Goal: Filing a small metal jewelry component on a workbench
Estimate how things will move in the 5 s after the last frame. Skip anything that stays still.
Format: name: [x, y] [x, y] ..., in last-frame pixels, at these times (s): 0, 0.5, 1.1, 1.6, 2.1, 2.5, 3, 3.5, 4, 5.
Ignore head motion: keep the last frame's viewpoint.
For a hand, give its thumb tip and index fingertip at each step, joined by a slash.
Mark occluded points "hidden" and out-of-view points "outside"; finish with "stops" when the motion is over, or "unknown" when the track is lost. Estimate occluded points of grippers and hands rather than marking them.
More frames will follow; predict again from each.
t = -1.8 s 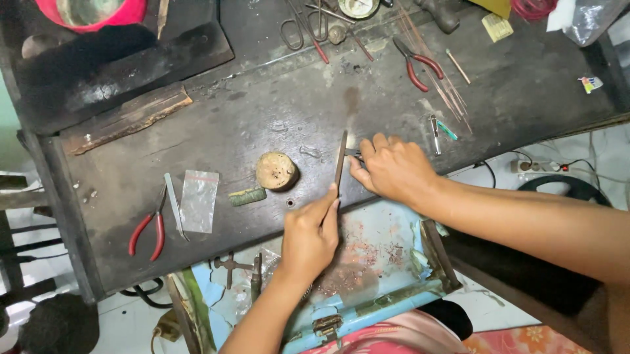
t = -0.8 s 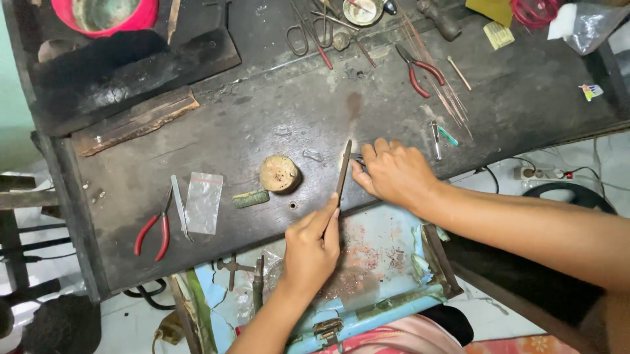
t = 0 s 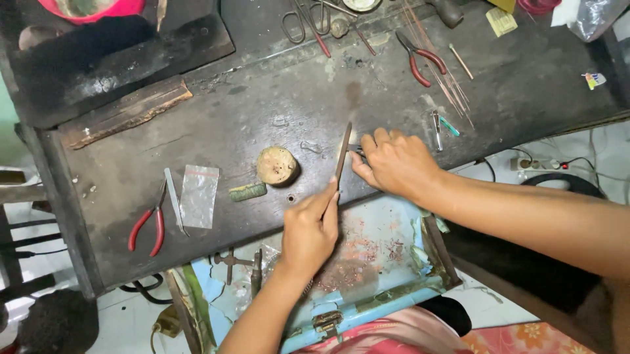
long thin metal file: [339, 171] [337, 169] [342, 159] [340, 170] [344, 144] [343, 140] [314, 181] stops
dark brown-handled pliers: [359, 151] [358, 150] [360, 151] [359, 150] [360, 151] [357, 149] [364, 143] [372, 145] [368, 147] [373, 149]
left hand: [336, 196]/[339, 181] [334, 193]/[338, 178] [339, 185]/[342, 170] [338, 195]/[342, 183] [344, 162]/[346, 148] [341, 160]/[345, 145] [314, 202]/[316, 187] [314, 206]/[315, 190] stops
right hand: [353, 158]/[371, 149] [352, 159]/[372, 148] [353, 159]/[374, 148] [352, 158]/[372, 147] [354, 158]/[372, 147] [351, 157]/[372, 148] [356, 148]/[379, 147] [375, 153]/[382, 139] [384, 139]/[382, 138] [380, 141]/[380, 136]

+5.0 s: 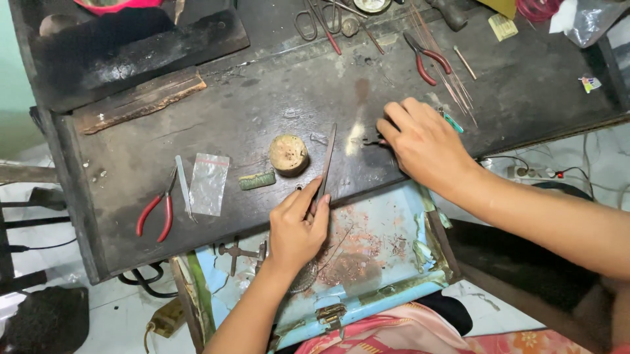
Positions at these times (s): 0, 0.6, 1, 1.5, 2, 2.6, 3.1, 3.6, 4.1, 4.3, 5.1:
dark brown-handled pliers: [381, 143] [388, 135] [388, 139] [369, 144] [370, 139] [377, 124] [370, 132] [373, 131] [378, 135] [379, 142] [363, 168]
tiny metal jewelry piece: hidden [362, 127] [363, 127] [346, 136] [351, 129] [360, 102] [359, 106] hidden hidden hidden [332, 166]
left hand: [325, 197]/[323, 179] [315, 196]/[311, 180] [310, 196]/[307, 188] [309, 199]/[302, 187] [206, 192]/[198, 182] [246, 254]/[244, 246] [220, 175]/[229, 168] [280, 62]/[282, 52] [307, 51]/[312, 43] [318, 155]/[326, 149] [330, 171]/[334, 167]
right hand: [388, 135]/[388, 131] [391, 137]/[385, 132] [383, 144]/[377, 135] [367, 149]/[363, 141] [366, 148]/[367, 137] [362, 129]/[366, 125] [353, 133]/[350, 125] [354, 127]/[350, 125] [359, 134]/[356, 127] [352, 140]/[352, 133] [335, 167]/[339, 166]

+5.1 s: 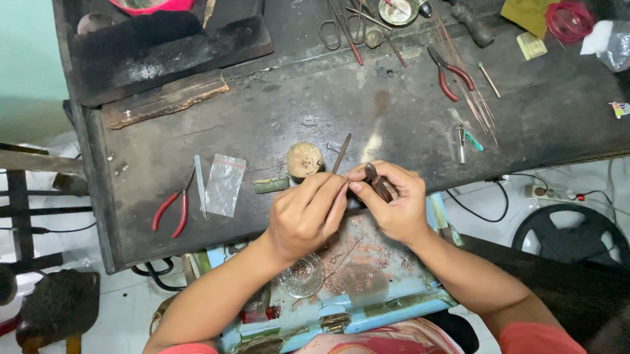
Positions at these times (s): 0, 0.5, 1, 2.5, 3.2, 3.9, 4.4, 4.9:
dark brown-handled pliers: [379, 184] [376, 189] [367, 201] [372, 187] [368, 193] [375, 188] stops
tiny metal jewelry piece: [348, 180] [344, 186] [339, 192] [341, 186] [337, 187] [341, 185] stops
left hand: [346, 185]/[350, 181] [341, 190]/[344, 185] [332, 193]/[339, 191] [331, 187]/[335, 185] [331, 189]/[334, 188] [330, 189]/[334, 186] [335, 192]/[340, 190] [342, 205]/[343, 195]
right hand: [350, 180]/[355, 180] [346, 184]/[351, 186] [341, 192]/[347, 194] [347, 183]/[349, 184] [341, 187]/[344, 188] [349, 182]/[350, 182] [345, 187]/[348, 187] [352, 187]/[355, 186]

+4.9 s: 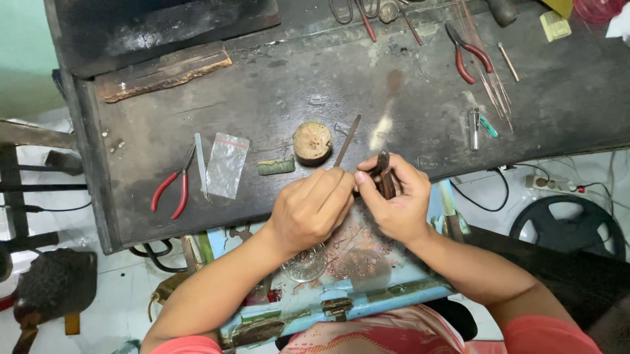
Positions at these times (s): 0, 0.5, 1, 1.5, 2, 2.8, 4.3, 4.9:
dark brown-handled pliers: [386, 175] [387, 176] [381, 179] [382, 178] [383, 177] [376, 188] [394, 175] [396, 176]
left hand: [351, 189]/[353, 179] [349, 176]/[347, 170] [342, 175]/[344, 178] [348, 179]/[352, 175] [349, 180]/[349, 175] [339, 180]/[343, 185] [345, 182]/[345, 182] [354, 185]/[346, 192]
right hand: [361, 171]/[364, 169] [359, 171]/[364, 168] [354, 175]/[357, 174] [356, 171]/[360, 173] [356, 171]/[358, 173] [351, 178]/[354, 180] [365, 172]/[365, 168] [367, 173]/[370, 170]

